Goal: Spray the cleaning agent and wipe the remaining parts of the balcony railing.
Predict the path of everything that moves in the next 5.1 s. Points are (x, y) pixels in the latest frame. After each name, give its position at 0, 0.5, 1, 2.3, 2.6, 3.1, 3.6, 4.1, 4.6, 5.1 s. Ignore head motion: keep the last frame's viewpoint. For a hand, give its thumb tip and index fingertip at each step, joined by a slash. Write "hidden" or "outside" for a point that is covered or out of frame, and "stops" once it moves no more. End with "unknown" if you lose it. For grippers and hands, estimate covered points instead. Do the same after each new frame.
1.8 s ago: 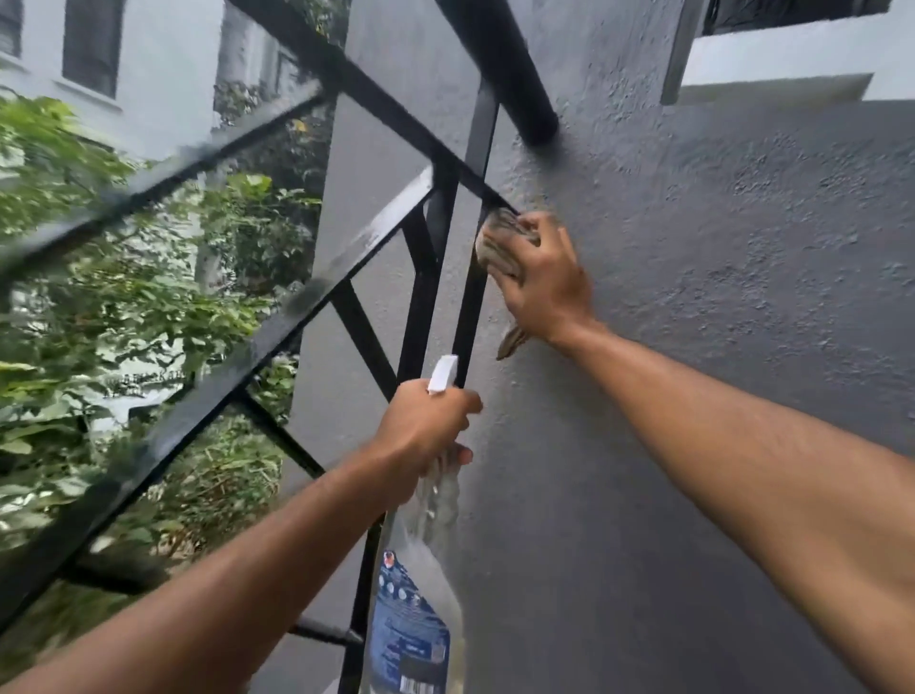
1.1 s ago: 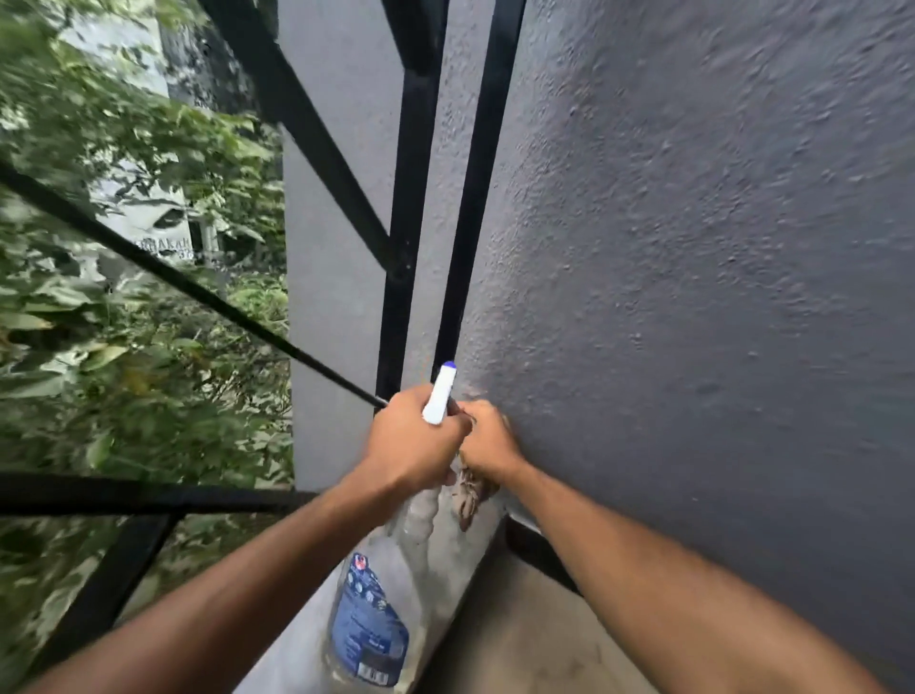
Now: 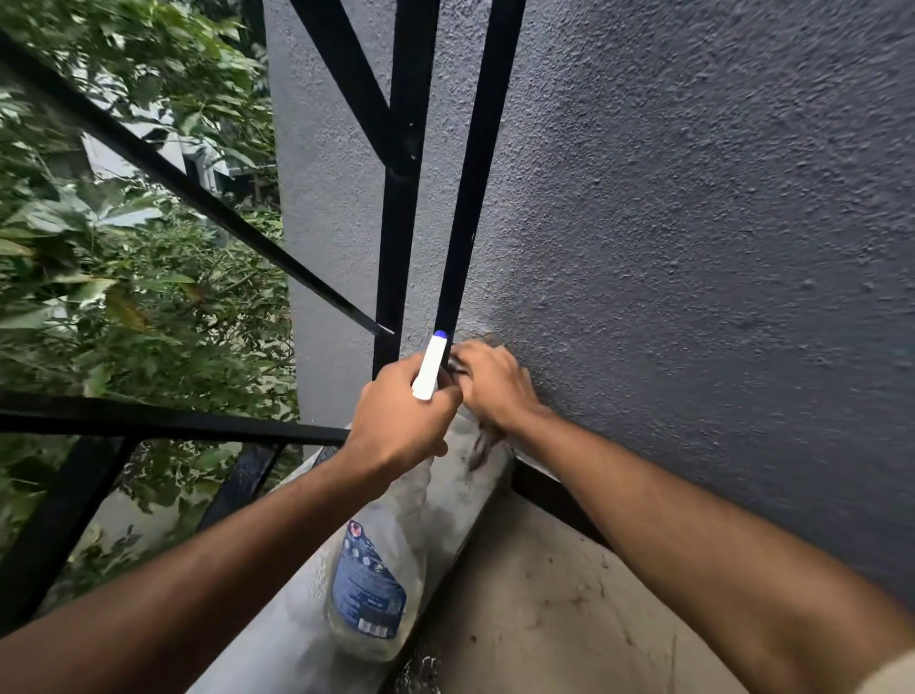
clear spray bottle with blue label: (386, 537) (382, 543) (379, 562) hidden hidden hidden hidden hidden hidden hidden
brown-grey cleaning cloth: (480, 429) (462, 362) (468, 397) hidden hidden hidden hidden hidden hidden hidden
left hand: (445, 389)/(451, 396) (437, 398)/(440, 405) (435, 416)/(435, 425) unknown
right hand: (458, 369)/(447, 354) (475, 365)/(456, 346) (465, 367)/(458, 341) outside unknown

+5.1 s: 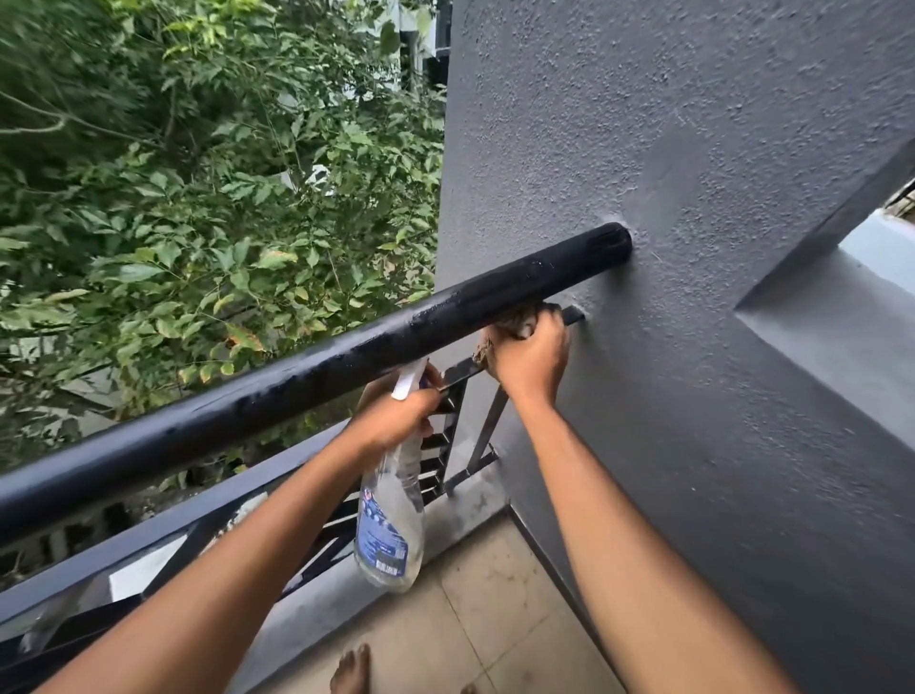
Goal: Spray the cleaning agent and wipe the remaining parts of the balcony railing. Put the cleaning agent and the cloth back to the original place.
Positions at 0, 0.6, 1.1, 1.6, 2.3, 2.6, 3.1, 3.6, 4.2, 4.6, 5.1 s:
clear spray bottle with blue label: (393, 489) (413, 495) (431, 509) (455, 495) (457, 489) (459, 489) (469, 471) (459, 472) (438, 475) (425, 480) (427, 481)
brown-grey cleaning cloth: (506, 329) (488, 349) (491, 350) (546, 321) (562, 313) (524, 323) (530, 321) (527, 329) (562, 306) (555, 317) (565, 311)
left hand: (433, 397)/(444, 391) (449, 403)/(459, 398) (460, 415)/(469, 413) (472, 407)/(484, 400) (487, 405)/(492, 396) (497, 407)/(500, 399) (501, 393)/(503, 387) (495, 395)/(499, 387) (472, 396)/(481, 387) (464, 407)/(474, 396) (463, 406)/(472, 397)
right hand: (487, 324)/(507, 325) (470, 332)/(496, 338) (468, 345)/(492, 337) (526, 325)/(546, 307) (555, 315)/(568, 307) (511, 347)/(508, 336) (516, 348)/(515, 331) (525, 345)/(527, 329) (564, 313)/(569, 304) (557, 324)/(558, 313) (565, 314)/(574, 304)

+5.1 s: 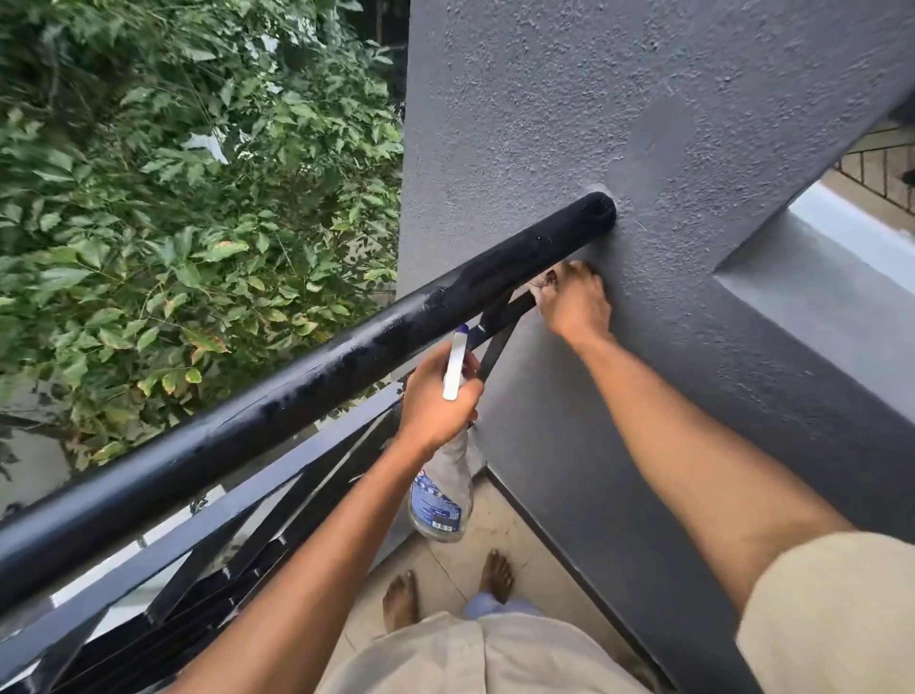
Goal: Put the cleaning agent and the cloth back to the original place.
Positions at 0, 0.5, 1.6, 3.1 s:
clear spray bottle with blue label: (445, 461) (448, 465) outside outside
brown-grey cleaning cloth: (549, 282) (537, 284) outside outside
left hand: (472, 385)/(478, 375) (477, 396)/(484, 383) outside outside
right hand: (549, 285)/(556, 275) (544, 288)/(549, 275) outside outside

